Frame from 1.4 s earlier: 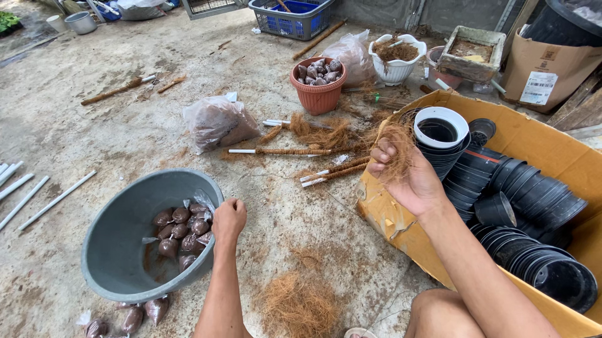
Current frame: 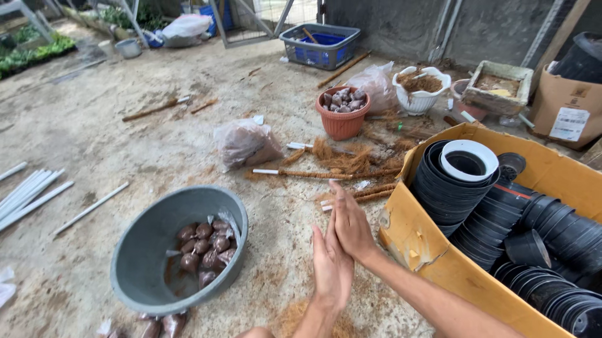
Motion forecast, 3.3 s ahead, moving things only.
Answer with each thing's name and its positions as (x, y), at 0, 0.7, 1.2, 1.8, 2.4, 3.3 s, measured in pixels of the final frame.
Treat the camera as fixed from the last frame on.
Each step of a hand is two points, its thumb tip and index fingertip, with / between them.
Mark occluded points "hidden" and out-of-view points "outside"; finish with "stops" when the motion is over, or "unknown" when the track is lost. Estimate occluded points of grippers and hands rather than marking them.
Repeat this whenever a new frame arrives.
left hand: (311, 226)/(333, 210) (333, 229)/(336, 217) (296, 222)/(312, 204) (309, 229)/(332, 213) (341, 234)/(341, 220) (326, 224)/(328, 216)
right hand: (337, 198)/(327, 182) (334, 210)/(319, 220) (316, 226)/(305, 206) (323, 205)/(311, 186) (345, 195)/(320, 208) (340, 212)/(355, 211)

